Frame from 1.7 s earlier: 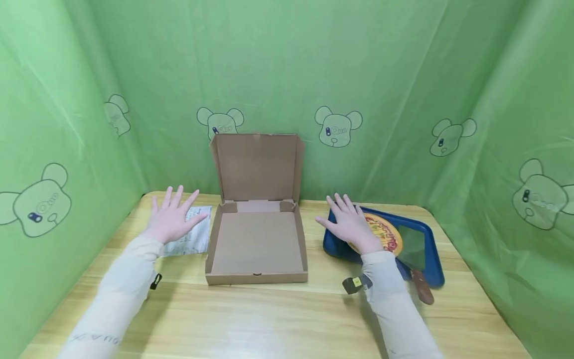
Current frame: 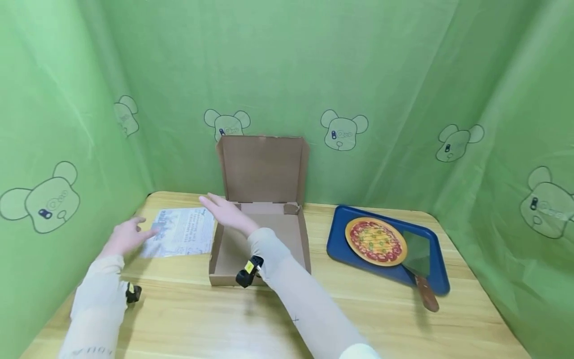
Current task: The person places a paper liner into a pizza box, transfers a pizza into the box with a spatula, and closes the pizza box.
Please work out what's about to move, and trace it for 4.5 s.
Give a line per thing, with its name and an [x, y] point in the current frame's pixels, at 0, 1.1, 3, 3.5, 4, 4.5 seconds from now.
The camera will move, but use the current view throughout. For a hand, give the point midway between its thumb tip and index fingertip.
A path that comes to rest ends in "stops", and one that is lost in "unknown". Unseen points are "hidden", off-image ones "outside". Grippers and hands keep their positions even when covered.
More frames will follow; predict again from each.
white printed paper liner: [180, 232] [180, 232] [171, 225] [169, 217] [171, 217] [177, 213]
left hand: [169, 222] [167, 237] [158, 236] unknown
right hand: [220, 194] [213, 199] [216, 211] [211, 216] [214, 215] [220, 213]

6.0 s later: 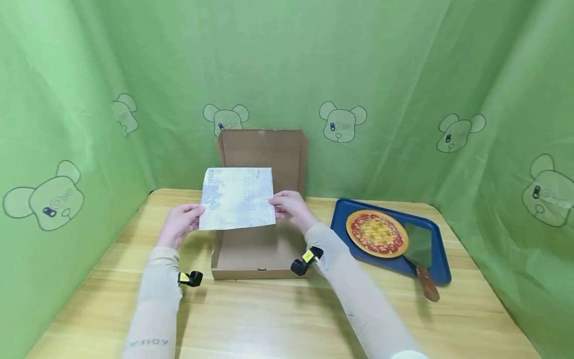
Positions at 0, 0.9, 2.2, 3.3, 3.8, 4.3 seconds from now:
white printed paper liner: [238, 198] [256, 223] [260, 235] stops
left hand: [221, 209] [239, 225] [246, 235] [253, 203] [261, 204] [262, 205]
right hand: [283, 201] [301, 219] [304, 232] [299, 224] [297, 243] [297, 244]

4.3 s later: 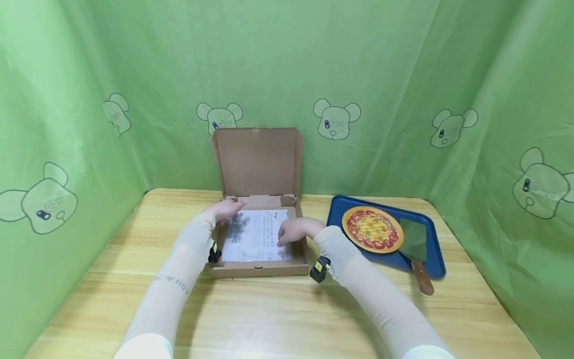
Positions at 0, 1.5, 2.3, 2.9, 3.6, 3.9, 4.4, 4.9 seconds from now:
left hand: [258, 204] [253, 224] [245, 219] [242, 212] [256, 198] [264, 193] [286, 192] [307, 196]
right hand: [293, 242] [290, 217] [294, 204] [312, 206] [342, 204] [359, 210] [399, 213] [430, 237]

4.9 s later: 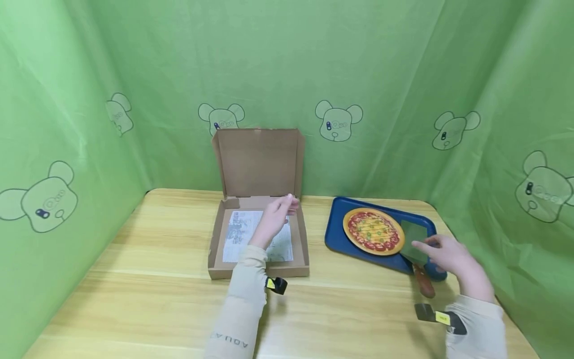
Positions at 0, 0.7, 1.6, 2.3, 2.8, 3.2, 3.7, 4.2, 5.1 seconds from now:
metal spatula with wooden handle: [416, 257] [416, 257] [418, 252] [409, 236] [402, 223] [390, 220] [383, 218] [381, 213] [371, 214]
left hand: [308, 197] [321, 205] [314, 206] [331, 205] [351, 217] [380, 245] [389, 259] [384, 250] [379, 218]
right hand: [431, 239] [430, 268] [440, 258] unknown

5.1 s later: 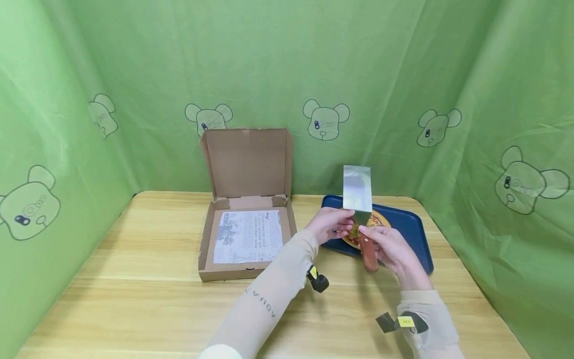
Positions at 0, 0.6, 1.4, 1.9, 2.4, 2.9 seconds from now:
metal spatula with wooden handle: [360, 211] [350, 207] [346, 212] [346, 213] [348, 213] [364, 208]
right hand: [374, 230] [371, 237] [388, 235] [391, 236] [392, 237] [409, 234]

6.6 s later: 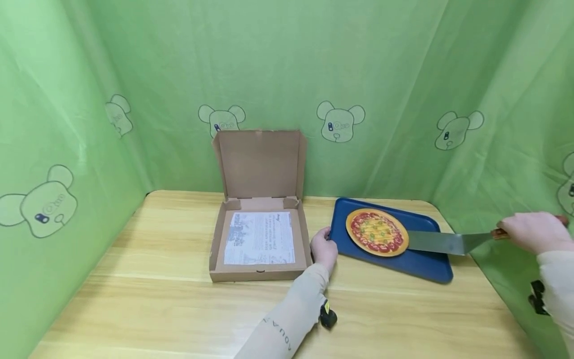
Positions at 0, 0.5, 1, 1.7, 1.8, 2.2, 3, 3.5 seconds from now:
metal spatula with wooden handle: [465, 243] [445, 240] [445, 233] [405, 236] [401, 236] [397, 235] [396, 234] [402, 229]
small round pizza: [377, 232] [362, 227] [362, 228] [363, 227] [363, 228] [363, 227] [363, 227] [368, 219]
right hand: [517, 234] [497, 231] [492, 218] [452, 230] [448, 231] [439, 232] [434, 234] [440, 232]

